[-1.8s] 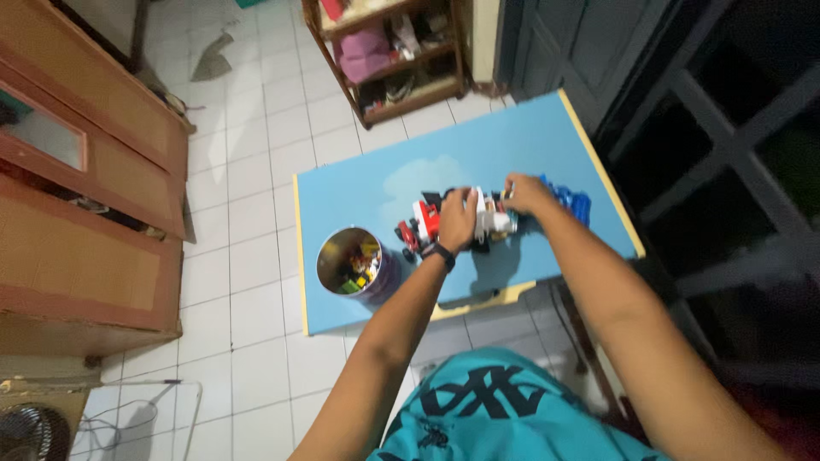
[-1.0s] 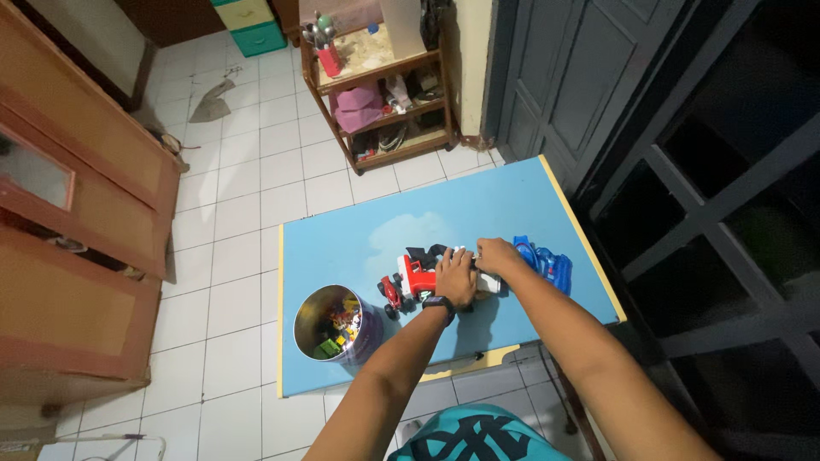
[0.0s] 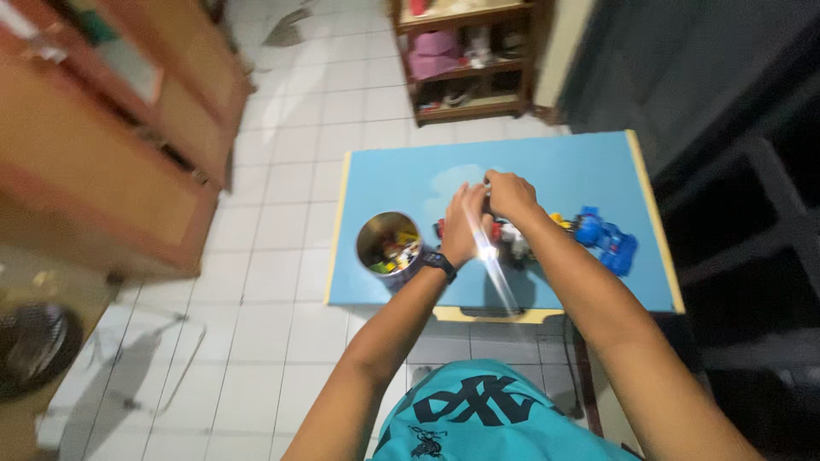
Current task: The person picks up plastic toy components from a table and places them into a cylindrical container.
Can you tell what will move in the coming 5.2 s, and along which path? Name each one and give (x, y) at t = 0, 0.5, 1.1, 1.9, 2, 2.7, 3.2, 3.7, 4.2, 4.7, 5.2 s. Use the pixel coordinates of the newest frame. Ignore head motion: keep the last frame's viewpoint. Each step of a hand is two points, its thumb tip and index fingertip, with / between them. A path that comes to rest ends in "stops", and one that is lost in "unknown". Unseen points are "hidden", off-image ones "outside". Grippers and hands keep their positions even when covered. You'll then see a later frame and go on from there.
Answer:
handful of yellow and green toy bricks: hidden hidden hidden hidden hidden hidden hidden (397, 233) (523, 205) (568, 221) (563, 214)
left hand: (484, 220)/(484, 189) (364, 238)/(354, 222) (376, 242)/(367, 226) (373, 238)/(364, 225) (373, 239)/(364, 225) (372, 239)/(364, 227) (375, 240)/(366, 228) (378, 229)/(365, 222) (486, 195)/(483, 180) (531, 210)/(528, 207) (551, 226)/(554, 207)
right hand: (484, 197)/(489, 184) (382, 253)/(376, 243) (406, 275)/(397, 251) (397, 276)/(390, 259) (397, 276)/(390, 260) (396, 275)/(393, 266) (405, 266)/(401, 262) (405, 240)/(396, 234) (517, 216)/(514, 206) (564, 232)/(565, 219) (550, 221)/(551, 218)

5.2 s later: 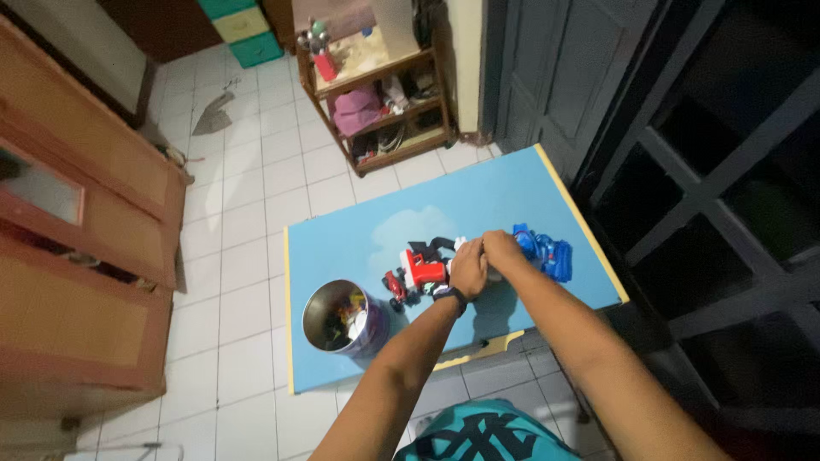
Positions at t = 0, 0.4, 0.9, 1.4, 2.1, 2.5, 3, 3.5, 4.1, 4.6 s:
left hand: (484, 257)/(482, 238) (489, 262)/(483, 239) (489, 264)/(483, 240) (485, 269)/(477, 247) (398, 279)/(385, 252) (311, 318)/(295, 304) (322, 326)/(306, 309) stops
right hand: (487, 248)/(487, 245) (490, 244)/(490, 241) (492, 258)/(495, 241) (500, 249)/(496, 238) (416, 259)/(413, 241) (349, 311)/(341, 300) (356, 323)/(358, 309) (353, 343)/(352, 327) (353, 343)/(352, 337) (353, 345)/(352, 341)

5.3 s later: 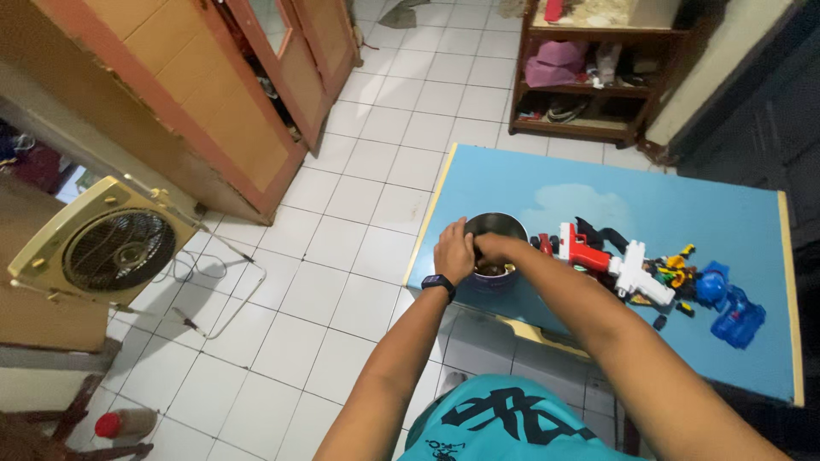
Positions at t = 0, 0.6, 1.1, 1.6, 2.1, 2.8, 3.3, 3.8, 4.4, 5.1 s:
handful of black and lime toy bricks: hidden (497, 230) (532, 210) (521, 210) (604, 203) (644, 236) hidden hidden (600, 234) (607, 241)
left hand: (470, 235)/(463, 218) (484, 213)/(470, 199) (518, 200)/(509, 189) (500, 201)/(503, 195) (567, 195)/(574, 190) (615, 217)/(612, 220) (621, 225)/(611, 222) (619, 224)/(609, 226) (612, 230)/(605, 229) (513, 216)/(508, 199)
right hand: (480, 268)/(474, 257) (500, 245)/(488, 229) (514, 219)/(508, 211) (510, 224)/(501, 209) (591, 214)/(589, 199) (632, 250)/(632, 241) (601, 248)/(607, 234) (608, 260)/(605, 236) (602, 258)/(598, 240) (537, 220)/(523, 207)

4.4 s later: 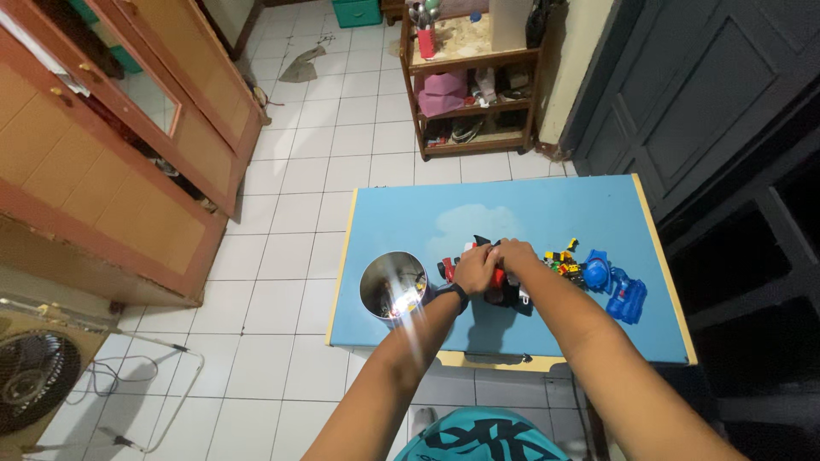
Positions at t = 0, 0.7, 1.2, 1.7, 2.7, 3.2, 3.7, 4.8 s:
left hand: (496, 250)/(493, 248) (397, 262)/(389, 246) (370, 277)/(359, 267) (368, 276)/(360, 269) (369, 276)/(361, 269) (368, 275)/(362, 269) (367, 274)/(364, 271) (367, 274)/(368, 276)
right hand: (505, 271)/(499, 255) (428, 255)/(415, 245) (386, 305)/(387, 296) (385, 315)/(392, 304) (395, 307)/(399, 290) (393, 314)/(393, 307) (404, 318)/(398, 317) (389, 316)/(389, 312)

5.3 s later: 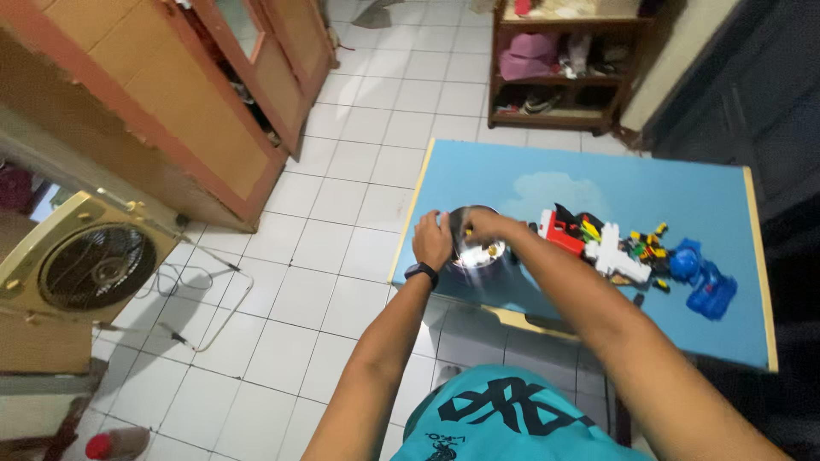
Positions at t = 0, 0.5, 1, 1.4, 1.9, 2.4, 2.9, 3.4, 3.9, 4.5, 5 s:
handful of black, yellow and red toy pieces: (468, 230) (575, 201) (590, 225) (577, 217) (574, 214) (575, 217) (579, 223) (582, 229) stops
left hand: (446, 214)/(438, 212) (510, 186)/(501, 175) (582, 204)/(577, 196) (585, 216)/(576, 212) (583, 223)/(574, 220) (577, 227)/(569, 223) (495, 203)/(486, 191) (448, 219)/(442, 212) stops
right hand: (467, 243)/(462, 238) (565, 210)/(566, 205) (594, 237)/(596, 229) (585, 228)/(586, 225) (573, 227)/(579, 220) (583, 223)/(585, 216) (543, 194)/(548, 182) (472, 249)/(467, 245) (461, 260)/(459, 255) stops

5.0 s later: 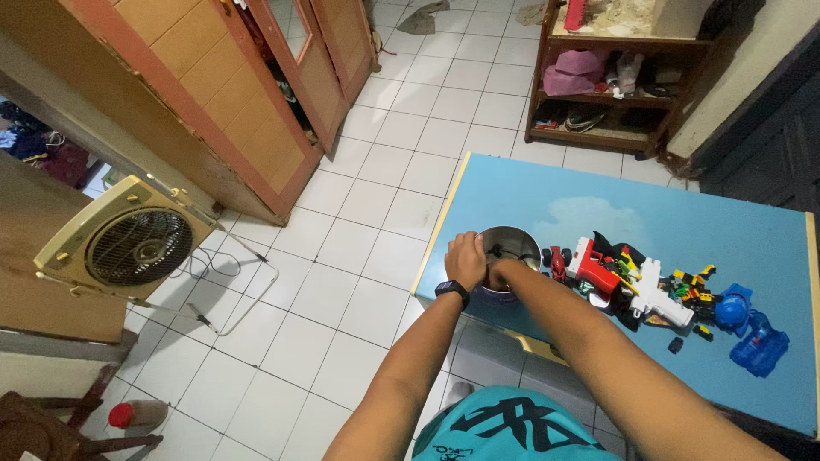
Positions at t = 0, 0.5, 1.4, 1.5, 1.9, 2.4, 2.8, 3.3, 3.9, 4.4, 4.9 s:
handful of small black and white toy pieces: hidden hidden (553, 223) (572, 220) (665, 256) (629, 263) (618, 251) (617, 252) (625, 238) (632, 262) (632, 262)
left hand: (480, 237)/(477, 238) (480, 237)/(477, 238) (544, 217)/(535, 208) (560, 216)/(553, 207) (619, 226)/(613, 216) (618, 252)/(611, 247) (612, 260)/(604, 256) (616, 258)/(607, 253) (619, 241)/(614, 230) (494, 227)/(482, 214) (485, 234)/(481, 233)
right hand: (490, 286)/(484, 282) (493, 285)/(486, 280) (543, 228)/(535, 223) (566, 222)/(562, 219) (652, 251)/(654, 246) (629, 267)/(629, 261) (621, 260)/(618, 256) (612, 260)/(615, 255) (618, 241)/(622, 232) (524, 245)/(517, 240) (506, 280)/(503, 260)

